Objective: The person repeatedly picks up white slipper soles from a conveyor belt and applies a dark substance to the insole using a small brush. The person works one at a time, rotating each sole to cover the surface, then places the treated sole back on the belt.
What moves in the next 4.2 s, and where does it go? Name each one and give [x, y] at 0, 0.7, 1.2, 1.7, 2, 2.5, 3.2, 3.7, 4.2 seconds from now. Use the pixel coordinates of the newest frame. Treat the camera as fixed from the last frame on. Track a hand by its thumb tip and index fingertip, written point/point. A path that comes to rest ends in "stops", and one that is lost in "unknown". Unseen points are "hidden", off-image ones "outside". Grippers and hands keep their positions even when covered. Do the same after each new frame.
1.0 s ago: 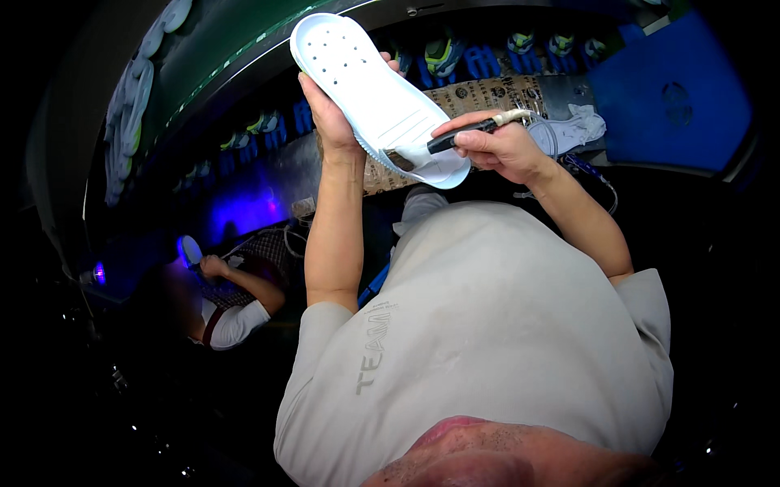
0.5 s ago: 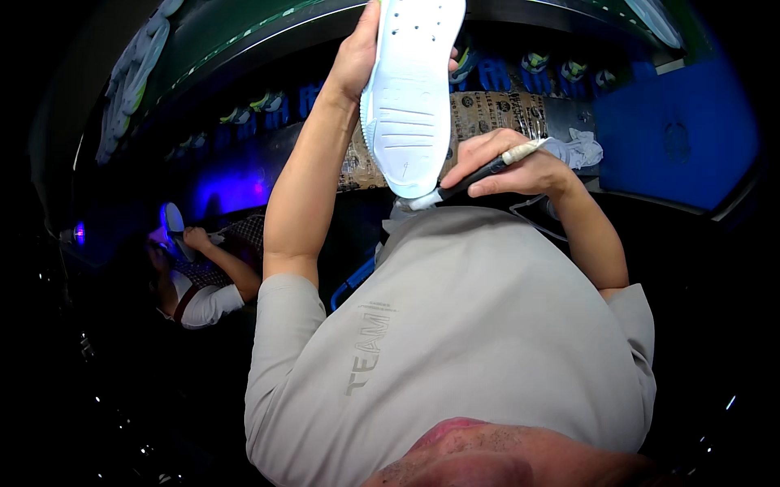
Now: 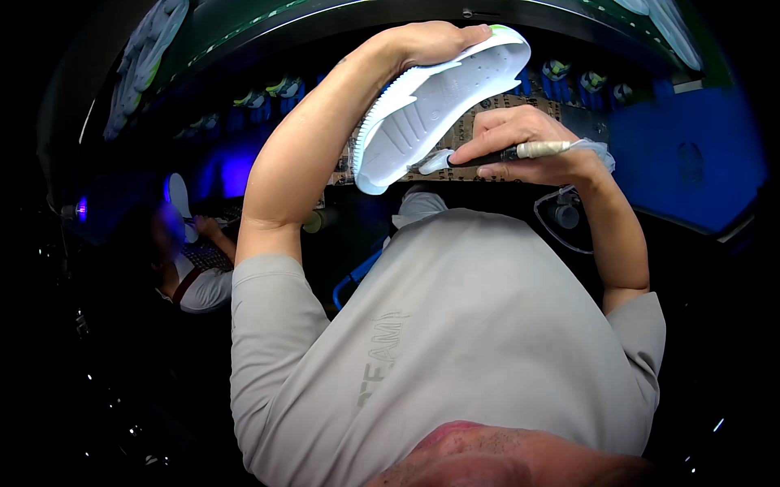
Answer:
white shoe sole: [436, 107] [418, 94] [366, 3] hidden hidden hidden outside outside hidden
white shoe sole: hidden hidden hidden hidden hidden hidden [412, 133] [391, 100] [358, 65]
black-handled glue brush with tube: [490, 157] [538, 103] [581, 64] [598, 81] [588, 91] [561, 82] [469, 83] [432, 135] [463, 179]
left hand: [497, 32]/[476, 49] [464, 32]/[446, 47] outside outside [215, 11]/[199, 9] [183, 21]/[170, 24] [354, 94]/[401, 72] [328, 65]/[389, 34] [275, 32]/outside
right hand: [480, 167]/[457, 152] [524, 113]/[505, 94] [586, 92]/[564, 57] [595, 95]/[583, 71] [583, 98]/[574, 80] [559, 85]/[547, 68] [456, 91]/[443, 75] [422, 139]/[403, 120] [446, 192]/[425, 174]

